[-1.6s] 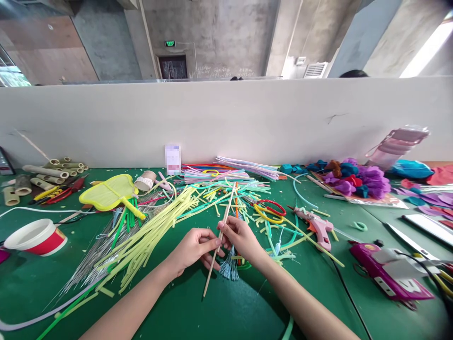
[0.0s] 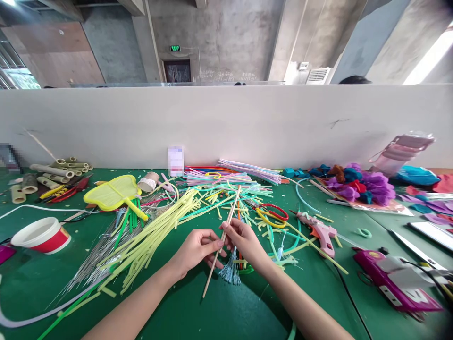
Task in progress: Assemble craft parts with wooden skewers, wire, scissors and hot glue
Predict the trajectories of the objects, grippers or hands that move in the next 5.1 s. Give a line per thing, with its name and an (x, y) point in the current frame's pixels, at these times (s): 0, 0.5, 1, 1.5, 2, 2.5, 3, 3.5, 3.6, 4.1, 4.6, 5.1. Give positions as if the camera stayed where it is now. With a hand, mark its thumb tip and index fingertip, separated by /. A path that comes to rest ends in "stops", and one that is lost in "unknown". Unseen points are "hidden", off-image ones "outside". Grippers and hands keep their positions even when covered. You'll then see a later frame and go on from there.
wooden skewer: (214, 264) (214, 267) (213, 266) (214, 266) (214, 264) (215, 264) (218, 276) (212, 269) (202, 247) (196, 239) (193, 242) (192, 242)
wooden skewer: (233, 209) (233, 209) (232, 209) (232, 209) (231, 205) (231, 206) (237, 202) (246, 202) (250, 205) (256, 208) (243, 211) (248, 211)
left hand: (226, 239)/(222, 247) (227, 242)/(221, 249) (227, 241)/(221, 248) (227, 241)/(221, 248) (225, 238)/(220, 247) (226, 239)/(221, 246) (231, 251)/(222, 255) (225, 249)/(227, 243) (221, 236)/(224, 237) (213, 230)/(220, 224) (217, 231)/(220, 232) (214, 231)/(216, 235)
right hand: (222, 221)/(222, 230) (221, 222)/(224, 232) (223, 220)/(222, 231) (225, 218)/(222, 229) (223, 220)/(221, 231) (223, 221)/(220, 231) (229, 215)/(225, 223) (229, 217)/(227, 216) (229, 217)/(227, 216) (236, 210)/(232, 214) (226, 220)/(225, 223) (230, 214)/(229, 219)

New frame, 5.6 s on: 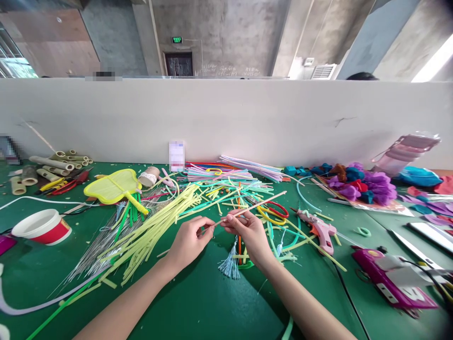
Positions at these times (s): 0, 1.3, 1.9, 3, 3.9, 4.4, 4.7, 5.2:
wooden skewer: (193, 237) (191, 236) (191, 234) (206, 232) (203, 231) (203, 233) stops
wooden skewer: (253, 206) (252, 206) (224, 210) (215, 210) stops
left hand: (214, 227)/(217, 230) (215, 227)/(217, 230) (215, 229)/(214, 232) (212, 231)/(205, 237) (210, 226)/(206, 233) (215, 231)/(208, 242) (215, 237)/(208, 251) (200, 222)/(208, 217)
right hand: (228, 215)/(229, 214) (224, 220)/(229, 214) (230, 213)/(226, 218) (220, 232)/(221, 237) (219, 229)/(221, 236) (222, 224)/(224, 235) (222, 225)/(225, 240) (233, 216)/(228, 209)

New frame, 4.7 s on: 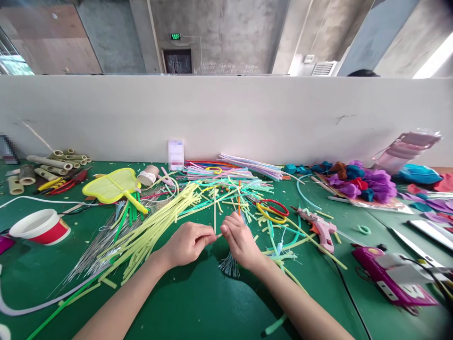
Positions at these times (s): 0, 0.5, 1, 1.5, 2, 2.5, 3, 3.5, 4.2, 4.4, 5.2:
wooden skewer: (202, 236) (201, 234) (200, 232) (199, 230) (197, 231) (193, 231) (194, 230) (193, 230) hidden hidden (192, 222)
wooden skewer: (214, 211) (214, 211) (217, 232) (223, 224) (225, 227) hidden hidden hidden (226, 226) (228, 224) (236, 213)
left hand: (215, 236)/(208, 250) (200, 221)/(208, 217) (192, 211)/(198, 208) (212, 223)/(211, 218) (213, 227)/(208, 231) (211, 227)/(209, 234) (213, 225)/(207, 234) (210, 231)/(205, 248) (203, 217)/(208, 216) (205, 218)/(208, 218) (208, 220)/(212, 216)
right hand: (223, 224)/(225, 239) (234, 215)/(228, 208) (225, 221)/(227, 225) (229, 222)/(227, 227) (220, 226)/(223, 233) (224, 227)/(225, 238) (224, 226)/(221, 234) (234, 215)/(231, 229) (221, 222)/(219, 227) (236, 207)/(233, 214) (229, 213)/(230, 216)

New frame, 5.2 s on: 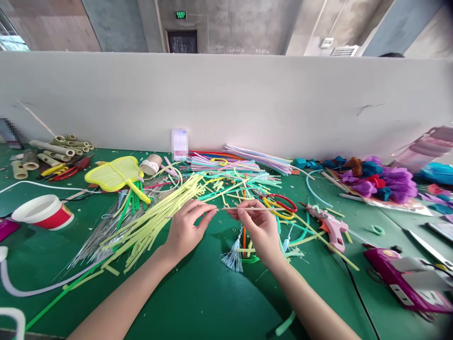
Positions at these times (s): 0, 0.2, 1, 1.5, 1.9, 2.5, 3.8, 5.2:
wooden skewer: (248, 209) (249, 210) (253, 210) (250, 211) (249, 211) (251, 210) (258, 207) (266, 203)
left hand: (213, 213)/(218, 209) (214, 213)/(219, 210) (214, 212)/(218, 209) (216, 215)/(220, 211) (216, 215)/(220, 213) (216, 215)/(221, 212) (213, 216)/(215, 214) (214, 213)/(215, 220)
right hand: (236, 207)/(237, 210) (235, 208)/(236, 211) (241, 205)/(242, 210) (234, 208)/(236, 213) (236, 209)/(235, 213) (239, 208)/(233, 211) (243, 208)/(237, 208) (247, 203)/(243, 207)

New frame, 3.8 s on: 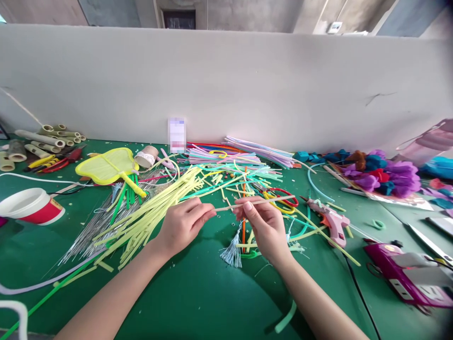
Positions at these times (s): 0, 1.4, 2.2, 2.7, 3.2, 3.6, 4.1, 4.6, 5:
wooden skewer: (193, 214) (194, 214) (197, 216) (197, 217) (197, 219) (197, 214) (197, 216) (198, 221) (199, 224)
wooden skewer: (260, 202) (269, 198) (267, 201) (266, 200) (263, 201) (263, 202) (260, 209) (260, 205) (261, 203)
left hand: (211, 211)/(213, 209) (213, 208)/(214, 215) (216, 212)/(216, 219) (215, 213)/(215, 220) (216, 215)/(215, 221) (215, 213)/(216, 212) (215, 214)/(219, 203) (217, 218)/(222, 214) (221, 219)/(224, 216)
right hand: (244, 203)/(238, 202) (249, 198)/(244, 202) (242, 202)/(238, 206) (242, 201)/(239, 204) (239, 204)/(235, 208) (239, 204)/(234, 203) (234, 209)/(232, 209) (238, 206)/(236, 212) (240, 205)/(238, 211)

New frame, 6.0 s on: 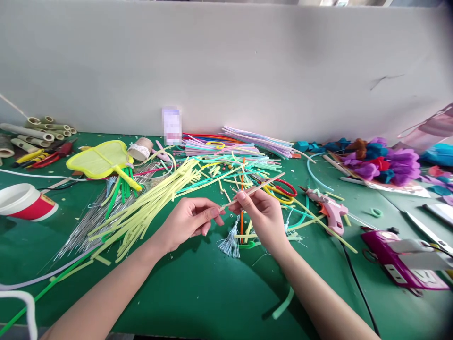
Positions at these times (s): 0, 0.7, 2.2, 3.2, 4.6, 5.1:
wooden skewer: (195, 223) (195, 220) (195, 214) (196, 217) (190, 212) (192, 213)
wooden skewer: (256, 189) (259, 194) (257, 197) (256, 197) (250, 204) (255, 202)
left hand: (223, 208)/(223, 218) (223, 209)/(223, 216) (221, 208)/(222, 213) (220, 205)/(218, 219) (215, 207)/(219, 210) (216, 211)/(220, 206)
right hand: (237, 192)/(235, 202) (234, 196)/(234, 208) (230, 197)/(229, 210) (232, 198)/(230, 206) (222, 208)/(219, 206) (225, 207)/(222, 204)

